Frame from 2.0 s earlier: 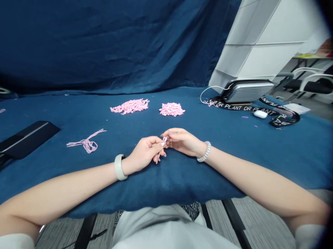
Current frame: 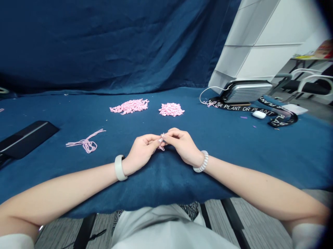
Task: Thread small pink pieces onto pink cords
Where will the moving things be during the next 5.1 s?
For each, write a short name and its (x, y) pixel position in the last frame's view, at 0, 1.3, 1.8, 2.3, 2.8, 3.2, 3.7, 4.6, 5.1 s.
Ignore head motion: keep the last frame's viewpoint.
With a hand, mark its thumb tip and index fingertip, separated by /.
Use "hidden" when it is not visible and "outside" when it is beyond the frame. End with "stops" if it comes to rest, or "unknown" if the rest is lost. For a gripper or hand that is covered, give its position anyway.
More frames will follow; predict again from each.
pink cord: (162, 144) (158, 138) (162, 143) (160, 142) (160, 141) (160, 141) (157, 141) stops
left hand: (164, 140)/(165, 142) (140, 118)/(142, 116) (161, 134)/(161, 133) (162, 137)/(162, 135) (163, 138)/(164, 134) (163, 139)/(165, 138) (159, 134)/(158, 137) (159, 135)/(159, 136) (159, 135)/(157, 138)
right hand: (163, 136)/(163, 143) (176, 123)/(174, 119) (167, 130)/(169, 132) (163, 135)/(164, 136) (162, 137)/(164, 139) (160, 136)/(166, 141) (160, 137)/(163, 138) (155, 143)/(154, 149) (153, 144)/(159, 153)

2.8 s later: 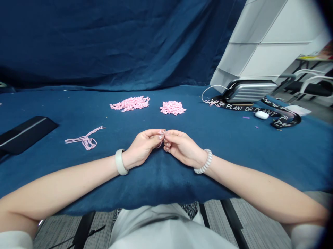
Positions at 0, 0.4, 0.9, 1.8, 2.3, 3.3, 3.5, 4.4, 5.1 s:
left hand: (165, 137)/(166, 133) (165, 137)/(166, 137) (160, 133)/(160, 135) (160, 133)/(160, 134) (160, 133)/(158, 136) (156, 126)/(155, 130) (157, 129)/(155, 133) (167, 140)/(162, 147) (166, 138)/(162, 144)
right hand: (163, 136)/(165, 137) (162, 135)/(167, 139) (162, 136)/(164, 136) (156, 142)/(155, 148) (154, 143)/(160, 152) (158, 146)/(158, 146) (160, 148)/(157, 144) (161, 138)/(160, 143) (166, 129)/(166, 137)

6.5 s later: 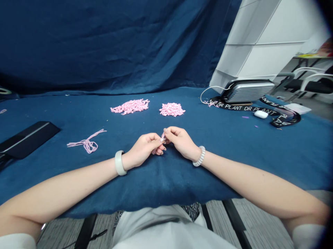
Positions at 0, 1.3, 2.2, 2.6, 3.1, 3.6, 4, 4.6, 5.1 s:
pink cord: (163, 136) (164, 136) (167, 146) (164, 141) (159, 136) (158, 138) (160, 137) (161, 138) (162, 144)
left hand: (165, 140)/(161, 145) (163, 139)/(163, 143) (167, 165)/(167, 170) (168, 151)/(168, 152) (161, 135)/(160, 132) (161, 134)/(159, 137) (164, 136)/(162, 140) (165, 139)/(166, 144) (166, 145)/(164, 150)
right hand: (163, 129)/(164, 138) (165, 129)/(167, 135) (166, 127)/(170, 133) (162, 134)/(166, 138) (164, 132)/(168, 137) (163, 134)/(167, 137) (162, 134)/(164, 138) (161, 136)/(164, 139) (162, 144)/(165, 144)

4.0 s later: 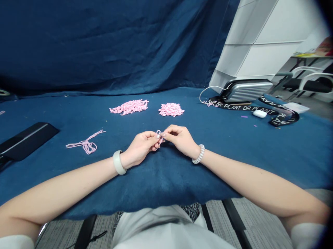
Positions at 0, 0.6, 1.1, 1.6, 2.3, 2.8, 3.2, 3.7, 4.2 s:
pink cord: (159, 137) (160, 139) (161, 144) (159, 145) (161, 141) (160, 138) stops
left hand: (163, 137)/(161, 141) (164, 139)/(165, 144) (165, 145)/(164, 151) (164, 150)/(161, 154) (165, 141)/(161, 148) (163, 139)/(159, 146) stops
right hand: (161, 135)/(163, 138) (160, 136)/(163, 140) (161, 144)/(164, 145) (158, 147)/(152, 148) (158, 134)/(164, 140) (163, 128)/(162, 135) (159, 133)/(161, 140) (159, 131)/(162, 140) (160, 131)/(162, 139)

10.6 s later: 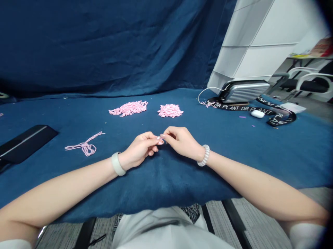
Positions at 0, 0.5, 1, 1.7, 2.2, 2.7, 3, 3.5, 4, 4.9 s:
left hand: (162, 140)/(156, 142) (161, 139)/(155, 143) (163, 142)/(156, 145) (165, 145)/(161, 148) (160, 140)/(159, 142) (158, 138)/(157, 137) (154, 138)/(158, 139) (161, 137)/(162, 137) (162, 137)/(161, 136) (161, 138)/(158, 138)
right hand: (164, 136)/(165, 142) (162, 145)/(162, 148) (164, 144)/(163, 146) (164, 147)/(164, 150) (167, 145)/(166, 147) (166, 146)/(167, 149) (165, 142)/(169, 146) (164, 136)/(161, 138) stops

